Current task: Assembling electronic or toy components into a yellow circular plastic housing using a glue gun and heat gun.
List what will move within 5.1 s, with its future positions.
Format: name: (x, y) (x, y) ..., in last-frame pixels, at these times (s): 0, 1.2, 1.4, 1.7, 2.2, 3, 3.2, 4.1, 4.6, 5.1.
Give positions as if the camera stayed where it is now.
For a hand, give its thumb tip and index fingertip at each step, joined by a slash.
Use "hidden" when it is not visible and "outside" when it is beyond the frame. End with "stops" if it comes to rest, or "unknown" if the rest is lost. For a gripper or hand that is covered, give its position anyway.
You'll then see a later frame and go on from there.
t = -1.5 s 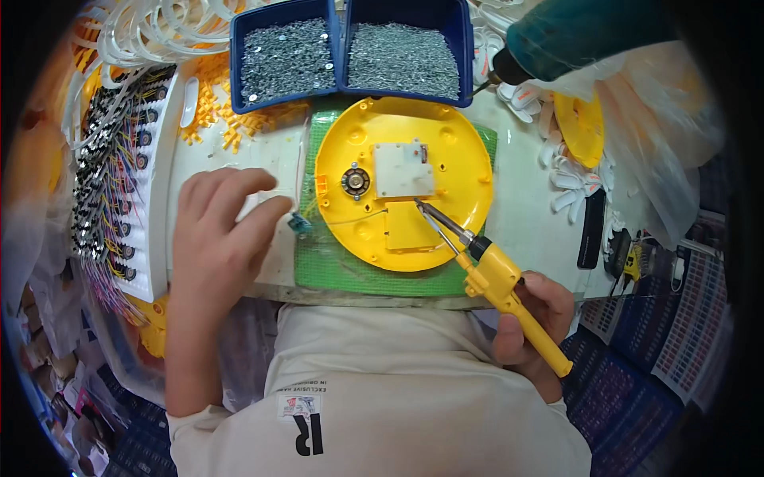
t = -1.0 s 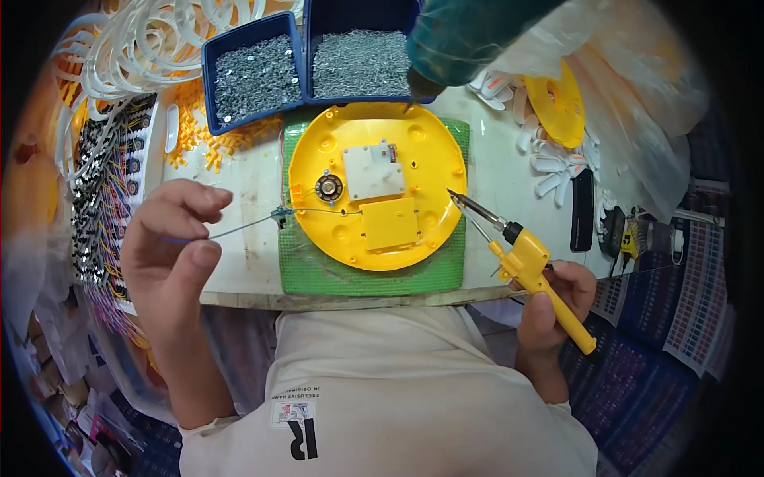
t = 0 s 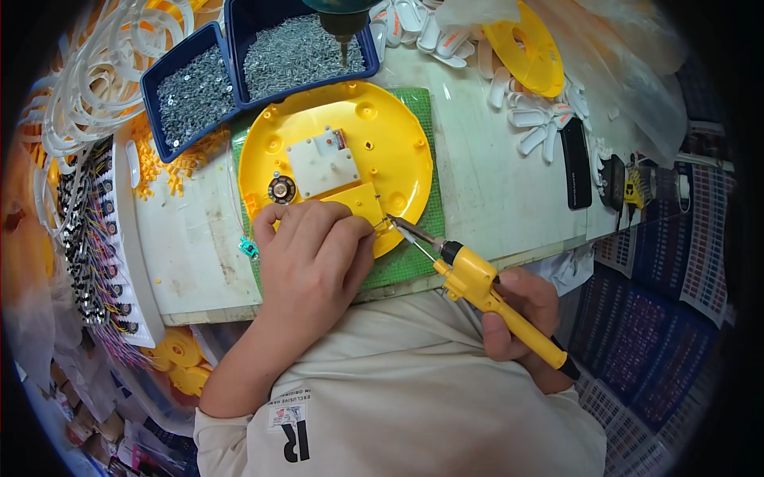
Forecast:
yellow soldering gun: (475, 281) (491, 270) (500, 228) (476, 170) (467, 151) (453, 141) (459, 160) (459, 200) (456, 198) (466, 217)
yellow round housing base with motor: (335, 171) (335, 171) (335, 171) (335, 171) (335, 171) (336, 179) (337, 194) (333, 210) stops
small green switch board with wires: (248, 248) (250, 248) (250, 249) (251, 248) (251, 249) (239, 234) (243, 230) hidden hidden hidden
left hand: (363, 238)/(362, 231) (367, 235)/(363, 228) (367, 235)/(363, 228) (367, 236)/(363, 229) (367, 238)/(365, 231) (208, 208)/(185, 187) (137, 211)/(129, 194) (400, 269)/(396, 249) (390, 263)/(385, 254) (314, 190)/(308, 186)
right hand: (480, 317)/(502, 279) (496, 317)/(526, 264) (506, 292)/(535, 217) (455, 231)/(473, 173) (429, 202)/(456, 144) (426, 198)/(444, 143) (428, 218)/(448, 163) (428, 253)/(463, 212) (421, 252)/(456, 212) (483, 252)/(494, 194)

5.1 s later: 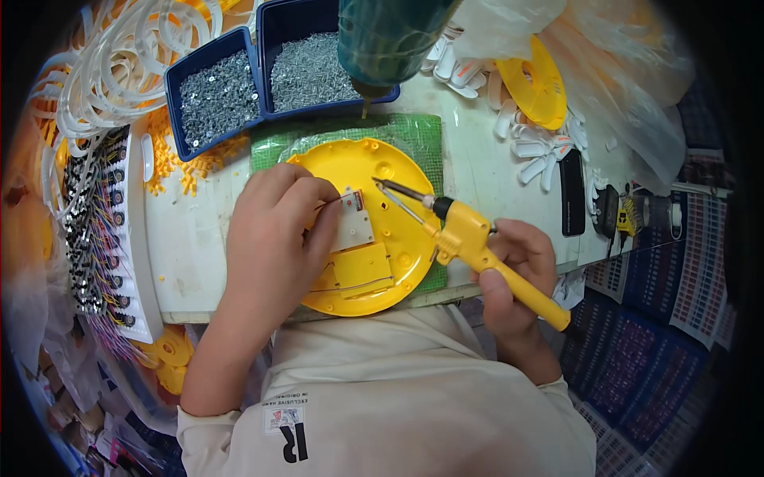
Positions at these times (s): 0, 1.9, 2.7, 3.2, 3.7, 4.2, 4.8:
yellow soldering gun: (468, 240) (482, 227) (477, 233) (474, 234) (470, 235) (476, 237) (578, 234)
left hand: (329, 205)/(324, 200) (338, 207)/(331, 205) (340, 222)/(334, 216) (341, 219)/(333, 215) (342, 217)/(334, 215) (343, 219)/(334, 217) (321, 214)/(313, 216)
right hand: (482, 272)/(495, 220) (513, 255)/(509, 209) (509, 251)/(494, 222) unknown

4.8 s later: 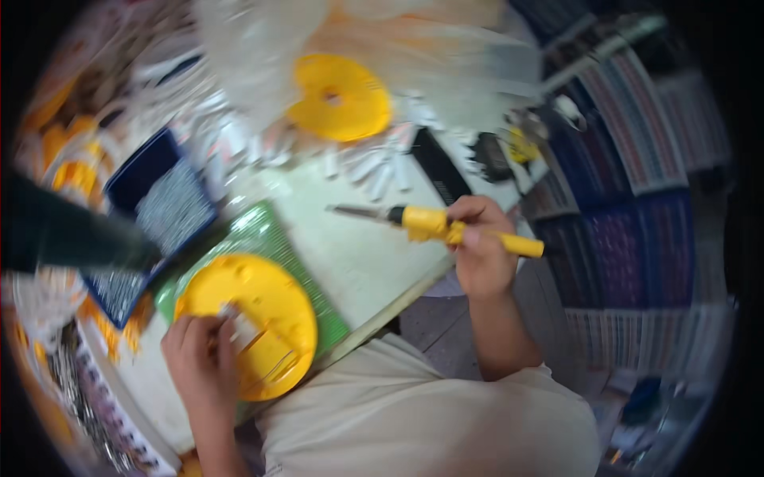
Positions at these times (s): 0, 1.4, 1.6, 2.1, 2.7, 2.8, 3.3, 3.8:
yellow soldering gun: (437, 227) (550, 169) stops
small green switch board with wires: hidden (216, 395) (207, 406) (209, 394) (212, 378) (212, 378) (199, 375) (212, 376)
left hand: (226, 326)/(221, 331) (227, 403)/(227, 384) (183, 375)/(179, 359) (148, 341)/(141, 342) (208, 376)/(210, 364) (208, 374)/(212, 364) (209, 381)/(193, 374) (218, 377)/(208, 362)
right hand: (476, 231)/(457, 209) (234, 391)/(208, 388) (233, 393)/(203, 385) (241, 393)/(222, 392) (225, 379)/(199, 374) (226, 377)/(200, 371) (219, 376)/(181, 357) (235, 374)/(205, 363)

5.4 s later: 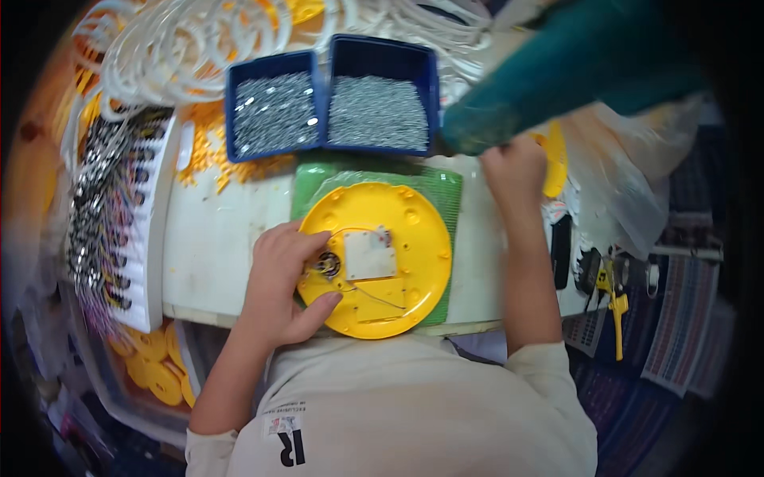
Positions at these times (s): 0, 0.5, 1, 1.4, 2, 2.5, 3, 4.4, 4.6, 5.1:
yellow round housing base with motor: (374, 260) (375, 260) (373, 259) (374, 258) (388, 249) stops
yellow round cover with center hole: (550, 161) (550, 161) (550, 161) (550, 161) (595, 163) (515, 276) (305, 309) (317, 256) (318, 262) (334, 272)
white plastic ring: hidden hidden hidden hidden hidden hidden (439, 2) (356, 270) (350, 293) (346, 276)
white oblong plastic piece: hidden (401, 178) (362, 178) (386, 179) stops
left hand: (331, 291)/(324, 237) (321, 275)/(323, 231) (320, 276)/(322, 233) (321, 277)/(319, 238) (310, 254)/(304, 212) (466, 340)/(511, 328) (226, 364)/(248, 290) (278, 319)/(266, 230) (300, 267)/(295, 193) (210, 317)/(247, 248)
right hand: (484, 131)/(489, 129) (423, 178)/(422, 163) (391, 183)/(385, 170) (420, 186)/(420, 172) (606, 183)/(612, 187) (609, 254)/(594, 255) (452, 22)/(452, 13) (466, 246)/(467, 221) (456, 234)/(460, 202) (447, 230)/(442, 200)

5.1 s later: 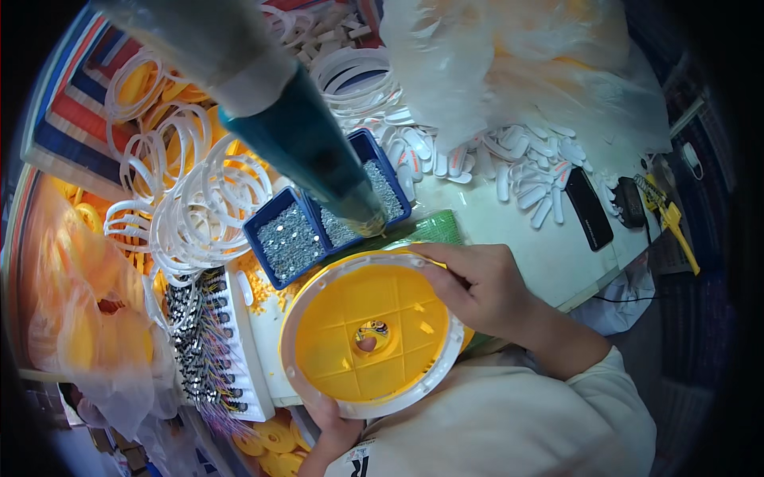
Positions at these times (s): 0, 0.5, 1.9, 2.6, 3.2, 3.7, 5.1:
yellow round cover with center hole: (370, 335) (343, 320) (386, 327) (468, 366) (381, 389) (441, 355) (415, 307)
white plastic ring: (374, 335) (351, 318) (419, 312) hidden hidden (475, 335) hidden
left hand: (295, 390)/(311, 340) (290, 363)/(310, 316) (321, 335)/(330, 310) (333, 336)/(364, 293) (365, 365)/(388, 324) (362, 348)/(356, 315) (364, 330)/(357, 309)
right hand: (428, 273)/(416, 252) (430, 342)/(403, 308) (412, 330)/(382, 303) (535, 321)/(511, 318) (424, 333)/(395, 309) (471, 338)/(449, 323) (468, 317)/(448, 287)

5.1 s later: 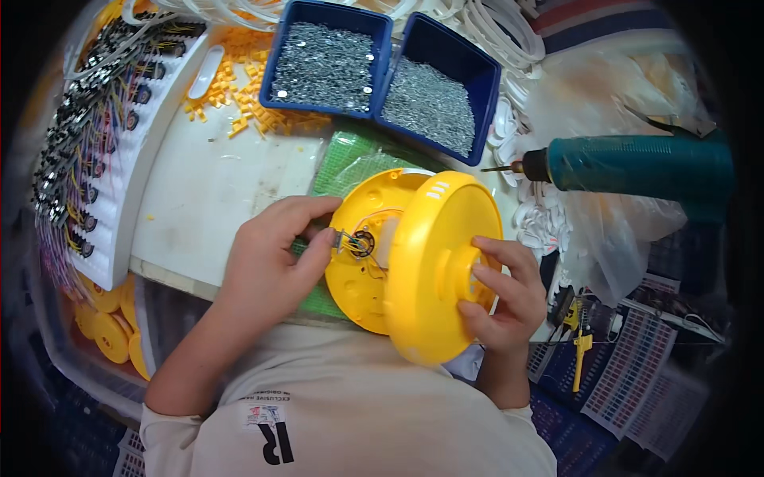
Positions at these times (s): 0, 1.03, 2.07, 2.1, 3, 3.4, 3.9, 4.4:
yellow round housing base with motor: (396, 250) (399, 261) (394, 248) (390, 247) (406, 234) (400, 232) stops
yellow round cover with center hole: (445, 267) (412, 253) hidden hidden hidden hidden hidden hidden
left hand: (323, 237)/(334, 205) (341, 236)/(349, 209) (328, 285)/(361, 275) (318, 285)/(352, 272) (379, 264)/(410, 216) (413, 108)/(412, 96) (415, 102)/(421, 96) (347, 214)/(349, 205)
right hand: (462, 306)/(479, 268) (424, 282)/(425, 256) (419, 316)/(437, 294) (411, 315)/(425, 296) (470, 213)/(476, 206) (445, 113)/(454, 109) (472, 138)/(473, 135) (439, 231)/(439, 229)

